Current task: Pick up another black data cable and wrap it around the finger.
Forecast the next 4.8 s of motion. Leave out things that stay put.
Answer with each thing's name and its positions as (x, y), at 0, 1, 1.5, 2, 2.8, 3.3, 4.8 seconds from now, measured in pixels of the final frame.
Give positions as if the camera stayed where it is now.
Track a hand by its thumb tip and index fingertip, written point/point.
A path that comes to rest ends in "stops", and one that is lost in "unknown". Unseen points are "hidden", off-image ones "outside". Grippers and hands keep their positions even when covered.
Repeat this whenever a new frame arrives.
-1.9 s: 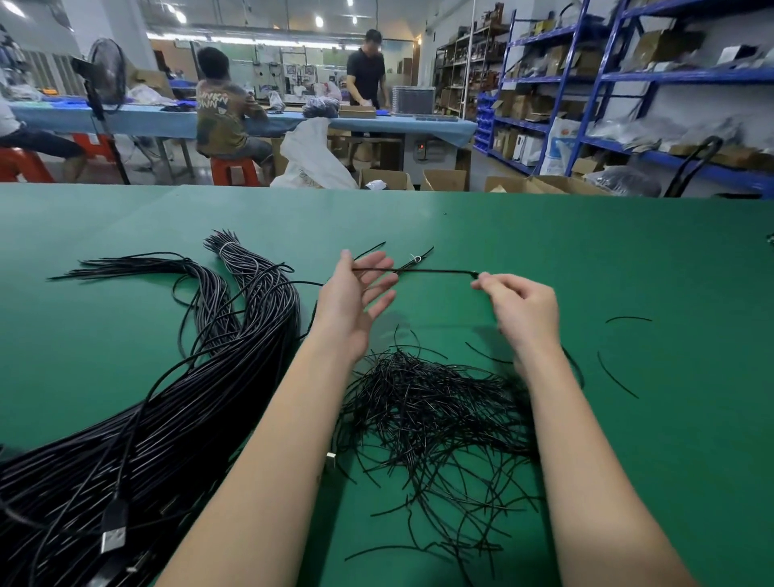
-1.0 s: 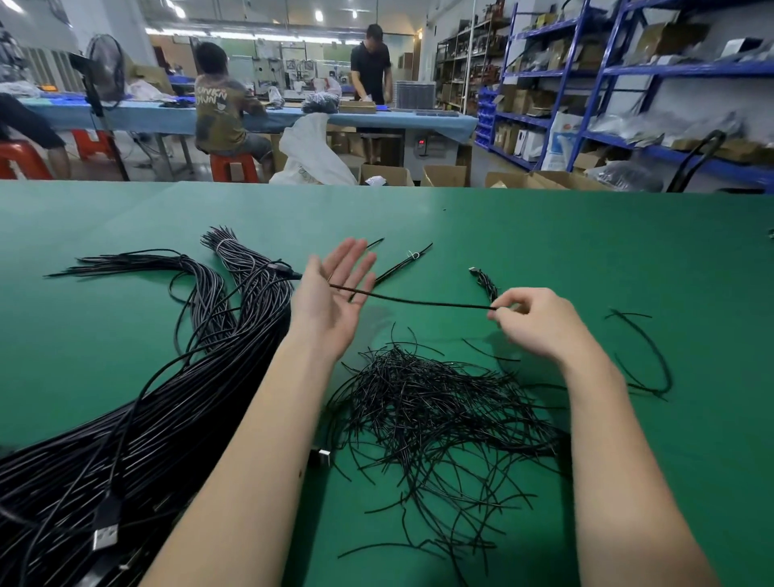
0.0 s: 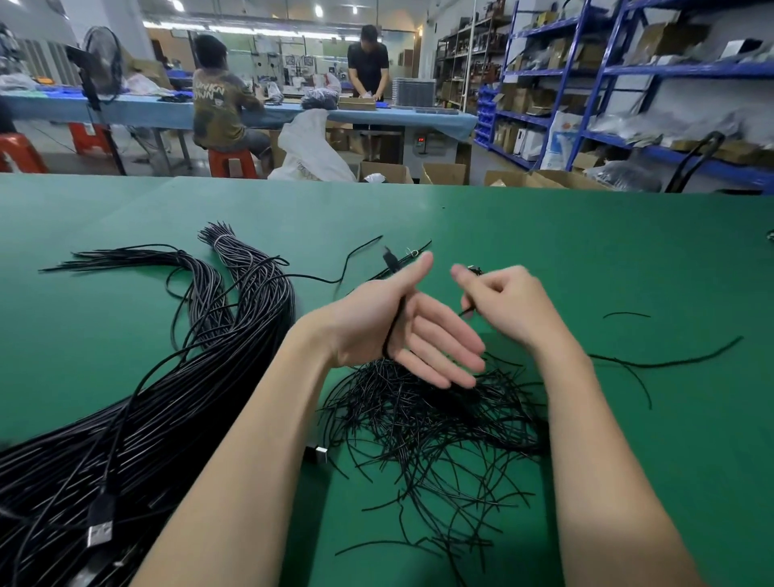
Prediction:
black USB data cable: (394, 324) (384, 316) (375, 287) (369, 301) (393, 300) (405, 312) (421, 302)
left hand: (438, 254)/(476, 354) (418, 253)/(463, 318) (360, 231)/(411, 243) (395, 240)/(448, 275) (412, 252)/(435, 275) (445, 294)/(462, 306) (439, 301)/(453, 295)
right hand: (450, 267)/(465, 316) (436, 299)/(436, 317) (397, 276)/(394, 285) (408, 310)/(427, 331) (409, 290)/(415, 286) (429, 238)/(439, 246) (414, 249)/(426, 256)

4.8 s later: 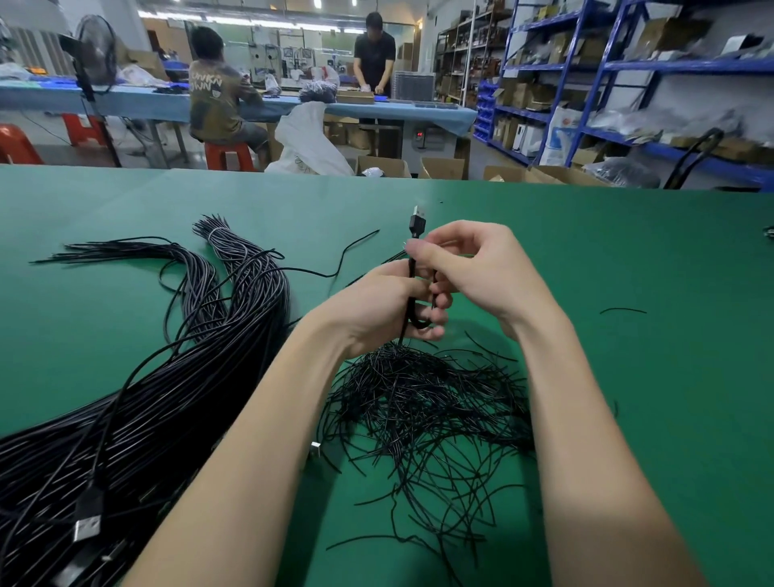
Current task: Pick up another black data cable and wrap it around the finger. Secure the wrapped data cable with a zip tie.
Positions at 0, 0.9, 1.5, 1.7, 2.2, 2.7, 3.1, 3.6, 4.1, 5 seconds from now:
black USB data cable: (415, 297) (383, 284) (390, 269) (397, 261) (391, 273) (399, 266) (398, 266) (412, 252) (435, 272) (417, 275)
thin black twist tie: hidden (418, 338) (451, 293) (449, 296) (426, 243) (398, 284) (408, 282) (420, 269) (420, 278) (417, 263)
left hand: (434, 296)/(447, 290) (389, 277)/(406, 277) (396, 262)/(403, 265) (398, 261)/(415, 267) (385, 280)/(403, 282) (391, 256)/(402, 274) (381, 268)/(391, 267) (402, 249)/(414, 257) (415, 251)/(438, 267) (415, 260)/(420, 273)
right hand: (409, 243)/(421, 251) (417, 341)/(419, 339) (452, 289)/(456, 288) (450, 296)/(453, 295) (434, 245)/(432, 246) (403, 292)/(397, 279) (412, 289)/(412, 286) (424, 269)/(414, 277) (429, 283)/(412, 278) (419, 254)/(418, 258)

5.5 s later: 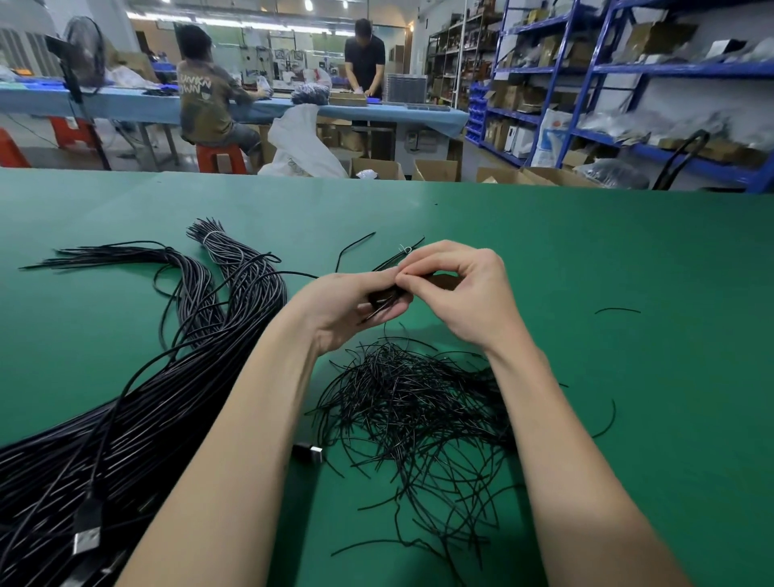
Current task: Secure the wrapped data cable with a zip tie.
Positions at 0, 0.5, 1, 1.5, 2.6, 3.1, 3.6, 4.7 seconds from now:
black USB data cable: (387, 294) (405, 273) (403, 281) (413, 271) (419, 278) (414, 275) (411, 281) (412, 273)
thin black twist tie: (398, 280) (413, 276) (410, 273) (417, 277) (425, 278) (423, 278) (417, 281) (419, 273)
left hand: (402, 278)/(408, 281) (410, 271)/(409, 275) (412, 264)/(413, 266) (414, 288)/(411, 270) (421, 287)/(427, 272) (420, 281)/(420, 277) (417, 289)/(417, 289) (415, 276)/(409, 270)
right hand: (401, 279)/(402, 279) (421, 279)/(422, 282) (413, 269)/(415, 267) (423, 272)/(418, 275) (428, 274)/(425, 279) (427, 273)/(428, 269) (421, 277)/(420, 276) (425, 273)/(424, 275)

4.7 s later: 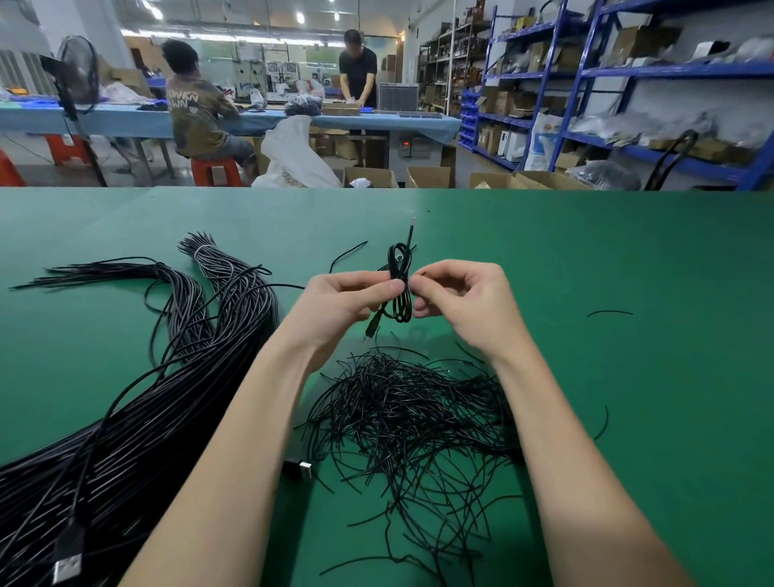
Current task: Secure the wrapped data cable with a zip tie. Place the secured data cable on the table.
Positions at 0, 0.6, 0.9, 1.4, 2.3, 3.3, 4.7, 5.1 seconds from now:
black USB data cable: (400, 283) (414, 271) hidden hidden (398, 276) (379, 271) (447, 281) (444, 291)
thin black twist tie: (408, 283) (404, 282) (404, 293) (403, 299) (397, 286) (392, 282) hidden hidden
left hand: (403, 287)/(398, 280) (386, 262)/(396, 283) (391, 290)/(394, 292) (397, 302)/(402, 283) (386, 283)/(391, 265) (385, 287)/(387, 270) (376, 291)/(378, 290) (360, 301)/(365, 298)
right hand: (413, 283)/(412, 285) (413, 285)/(410, 277) (409, 301)/(406, 293) (404, 299)/(410, 294) (397, 291)/(396, 294) (396, 280)/(395, 299) (456, 298)/(459, 282) (392, 306)/(385, 301)

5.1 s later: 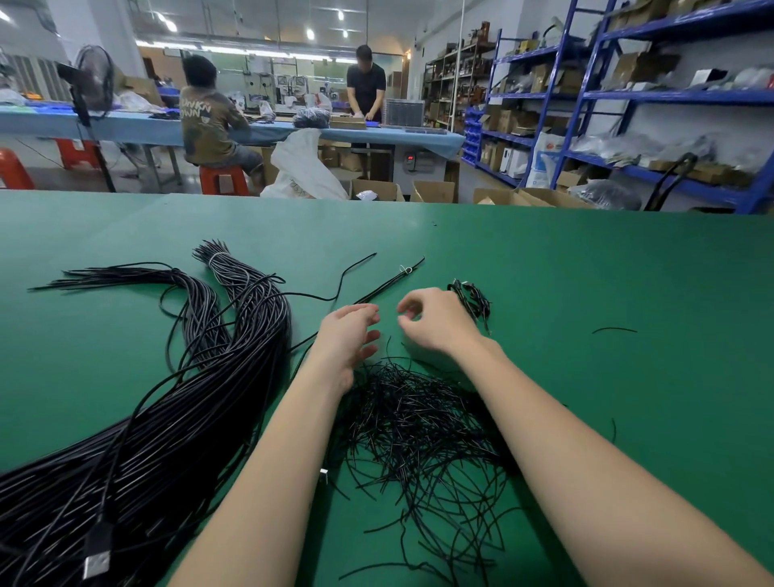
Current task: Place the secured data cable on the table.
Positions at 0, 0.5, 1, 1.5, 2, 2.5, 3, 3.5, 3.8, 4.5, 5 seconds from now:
black USB data cable: hidden (348, 324) (385, 268) (421, 292) (396, 309) (391, 326) (397, 319) (379, 315) (414, 335) (371, 278) (406, 335)
left hand: (374, 311)/(379, 308) (325, 327)/(333, 315) (356, 280)/(367, 300) (336, 260)/(364, 268) (372, 269)/(404, 276) (355, 248)/(418, 250) (400, 263)/(448, 302) (384, 250)/(452, 288) (431, 282)/(465, 334) (340, 232)/(398, 229) (419, 288)/(450, 335)
right hand: (403, 316)/(396, 311) (347, 325)/(336, 321) (422, 242)/(420, 236) (510, 286)/(526, 307) (419, 326)/(424, 349) (424, 379)/(434, 396) (422, 271)/(421, 297) (405, 348)/(430, 357) (416, 277)/(439, 298) (420, 313)/(435, 358) (423, 294)/(437, 309)

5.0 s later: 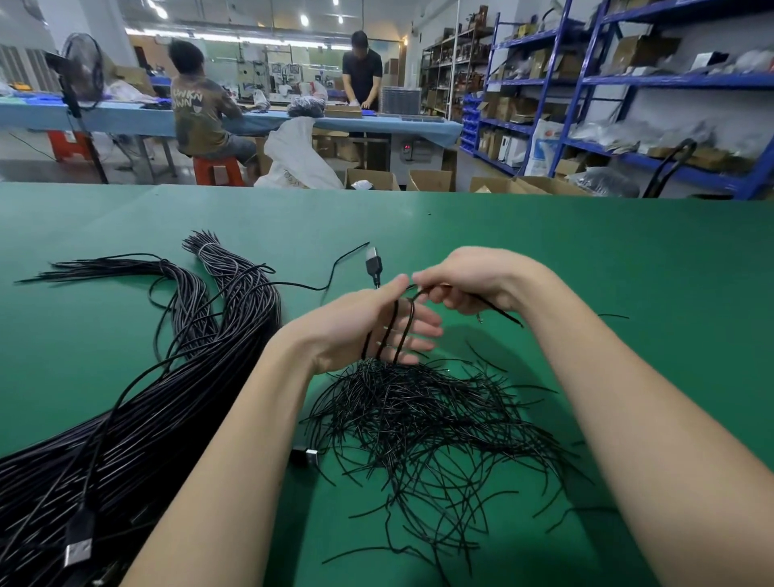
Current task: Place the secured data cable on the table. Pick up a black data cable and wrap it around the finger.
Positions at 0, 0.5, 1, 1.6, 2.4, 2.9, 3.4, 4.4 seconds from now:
black USB data cable: (394, 324) (389, 316) (407, 336) (417, 310) (403, 301) (405, 316) (405, 310) (412, 313)
left hand: (407, 277)/(439, 324) (407, 278)/(421, 291) (450, 321)/(460, 329) (424, 282)/(428, 304) (403, 282)/(407, 291) (414, 294)/(434, 301) (423, 289)/(438, 307) (422, 294)/(432, 307)
right hand: (411, 283)/(425, 298) (401, 305)/(403, 302) (363, 282)/(371, 290) (402, 255)/(414, 287) (421, 275)/(423, 278) (419, 282)/(420, 284) (414, 275)/(416, 283) (411, 277)/(419, 288)

